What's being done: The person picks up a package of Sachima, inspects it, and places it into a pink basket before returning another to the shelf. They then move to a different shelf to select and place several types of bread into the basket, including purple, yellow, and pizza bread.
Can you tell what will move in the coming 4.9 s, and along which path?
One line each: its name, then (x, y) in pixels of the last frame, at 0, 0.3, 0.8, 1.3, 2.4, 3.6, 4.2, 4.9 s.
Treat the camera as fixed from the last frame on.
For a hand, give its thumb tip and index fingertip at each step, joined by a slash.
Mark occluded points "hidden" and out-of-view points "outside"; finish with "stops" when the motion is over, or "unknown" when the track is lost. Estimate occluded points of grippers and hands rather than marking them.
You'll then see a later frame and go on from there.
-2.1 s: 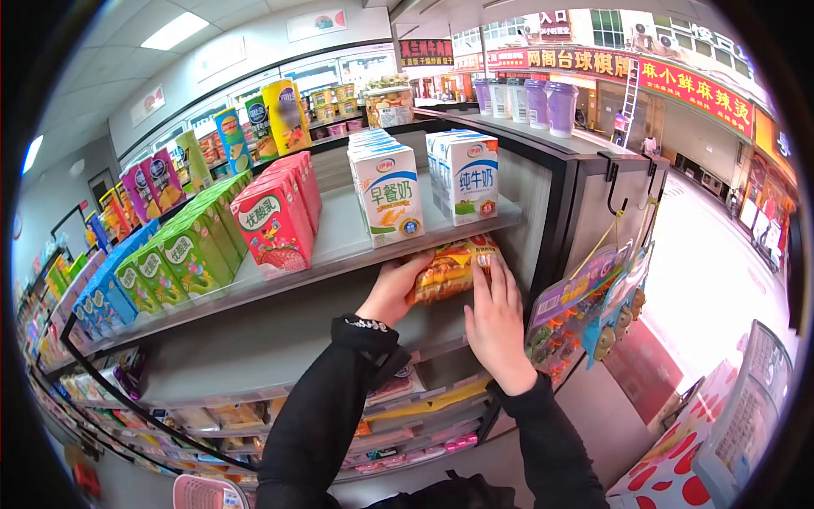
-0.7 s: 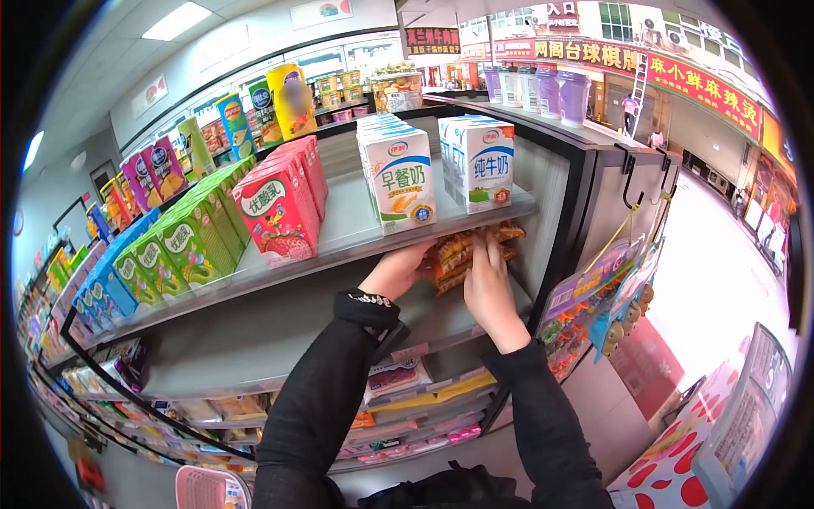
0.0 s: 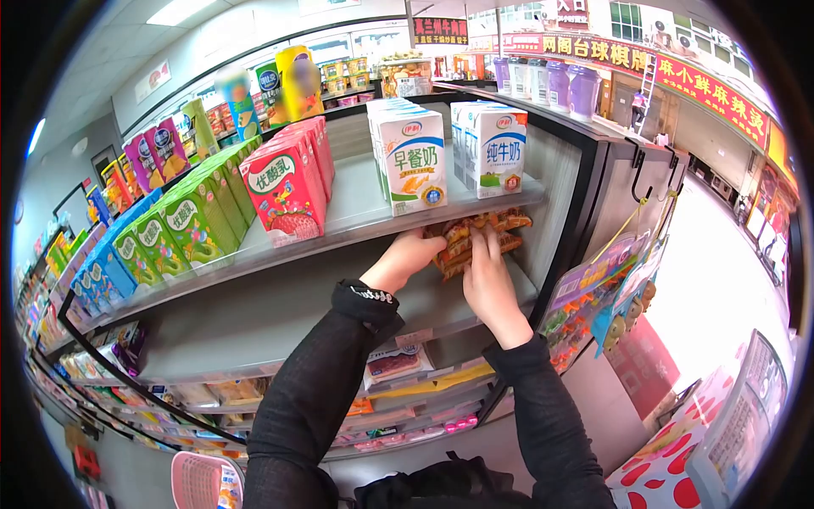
orange burger snack packet: (471, 234) (430, 242) stops
orange burger snack packet: hidden hidden hidden hidden (399, 394) (479, 261) (485, 262) (487, 265)
left hand: (445, 239)/(444, 223) (434, 291)/(425, 248) (416, 421)/(424, 407) (415, 405)/(420, 392) (385, 412)/(386, 392) (459, 291)/(441, 256) (457, 302)/(433, 260) (355, 377)/(347, 362)
right hand: (472, 267)/(478, 229) (475, 279)/(480, 242) (451, 355)/(446, 342) (440, 326)/(444, 315) (455, 401)/(463, 373) (502, 283)/(521, 249) (507, 291)/(533, 255) (426, 366)/(432, 346)

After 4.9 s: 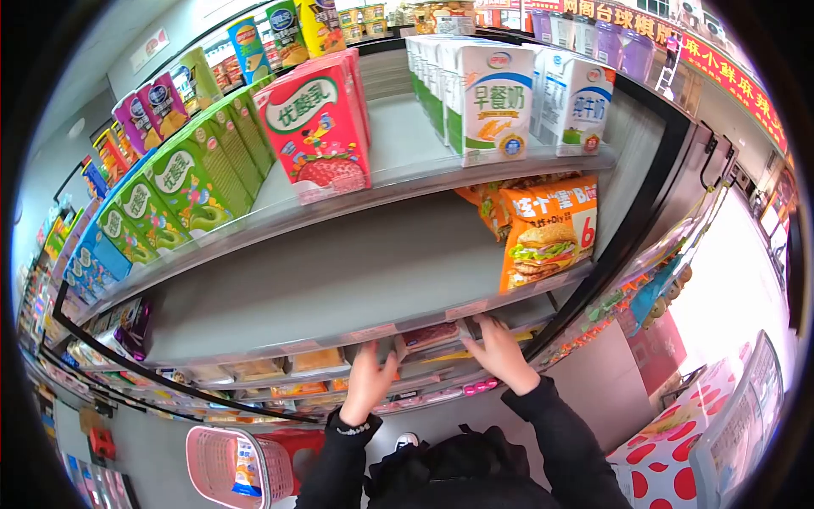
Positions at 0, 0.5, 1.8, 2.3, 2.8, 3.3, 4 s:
purple blueberry bread packet: (430, 338) (428, 336) (393, 264) (398, 275) stops
yellow bread packet with blue bear label: (315, 360) (315, 360) (315, 360) (315, 360) (315, 360) (313, 360) (333, 375)
left hand: (391, 351)/(381, 333) (395, 332)/(395, 324) (350, 318)/(336, 275) (336, 323)/(331, 300) (322, 392)/(317, 374) (308, 377)/(290, 355) (301, 387)/(309, 375)
right hand: (469, 338)/(475, 316) (458, 313)/(460, 303) (466, 277)/(464, 239) (467, 295)/(458, 275) (389, 390)/(382, 375) (341, 361)/(348, 348) (349, 374)/(348, 359)

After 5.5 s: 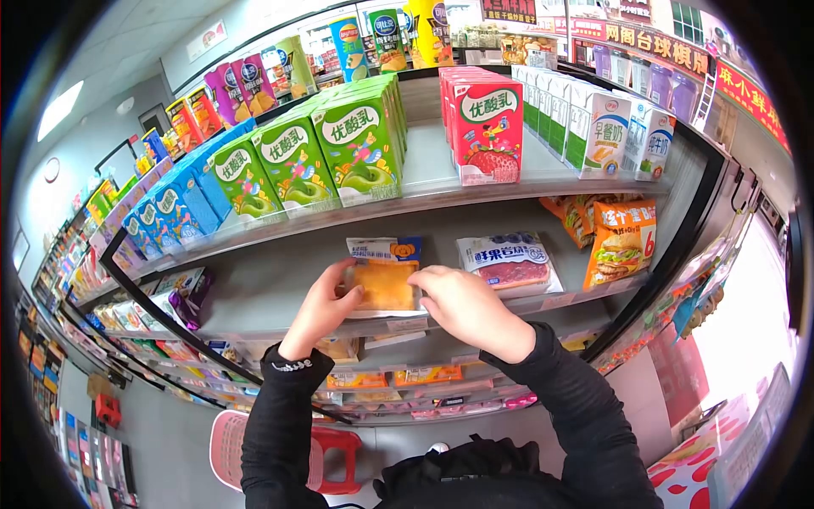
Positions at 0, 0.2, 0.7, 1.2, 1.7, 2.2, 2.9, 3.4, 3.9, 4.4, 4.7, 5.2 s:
yellow bread packet with blue bear label: (384, 276) (384, 276) (382, 272) (383, 269) (390, 254) stops
yellow bread packet with blue bear label: hidden hidden hidden hidden hidden hidden hidden (403, 352) (446, 385) (411, 416) (382, 372) (386, 268)
left hand: (360, 291)/(353, 263) (350, 301)/(342, 271) (353, 315)/(358, 287) (349, 304)/(360, 283) (352, 285)/(369, 268) (349, 392)/(367, 372) (364, 377)/(370, 363) (368, 363)/(396, 366) (398, 384)/(426, 387) (384, 437)/(396, 418) (349, 397)/(362, 365) (361, 277)/(363, 255)
right hand: (428, 303)/(420, 284) (421, 312)/(413, 296) (418, 300)/(411, 292) (420, 302)/(414, 295) (426, 282)/(420, 275) (432, 387)/(432, 375) (413, 330)/(412, 319) (432, 355)/(434, 352) (475, 422)/(472, 416) (472, 449)/(469, 440) (445, 431)/(430, 362) (412, 298)/(420, 253)

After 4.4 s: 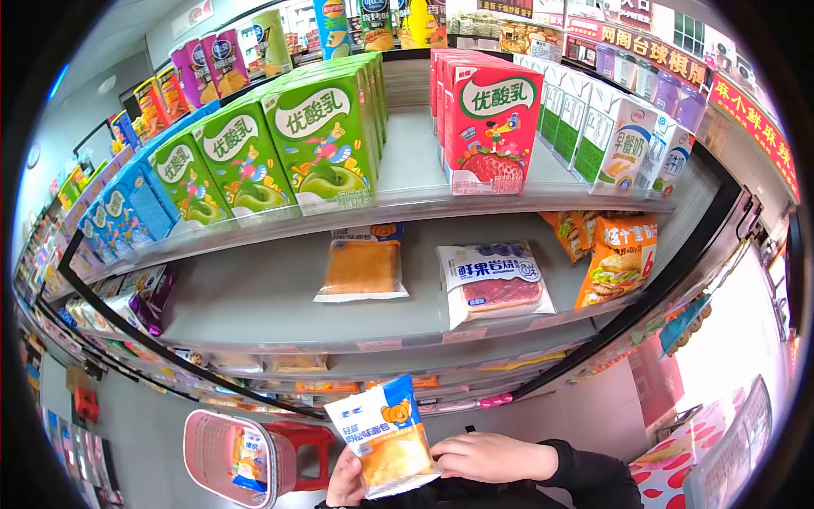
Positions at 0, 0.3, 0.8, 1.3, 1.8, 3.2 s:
yellow bread packet with blue bear label: (384, 436) (352, 403) (356, 281) (359, 281) (369, 282) (369, 282)
left hand: (356, 460)/(368, 435) (315, 436)/(330, 392) (327, 294)/(331, 265) (328, 300)/(335, 263) (301, 348)/(301, 296) (265, 375)/(258, 361)
right hand: (450, 478)/(447, 468) (422, 473)/(405, 395) (385, 322)/(396, 267) (386, 317)/(392, 260) (414, 393)/(402, 356) (330, 387)/(332, 372)

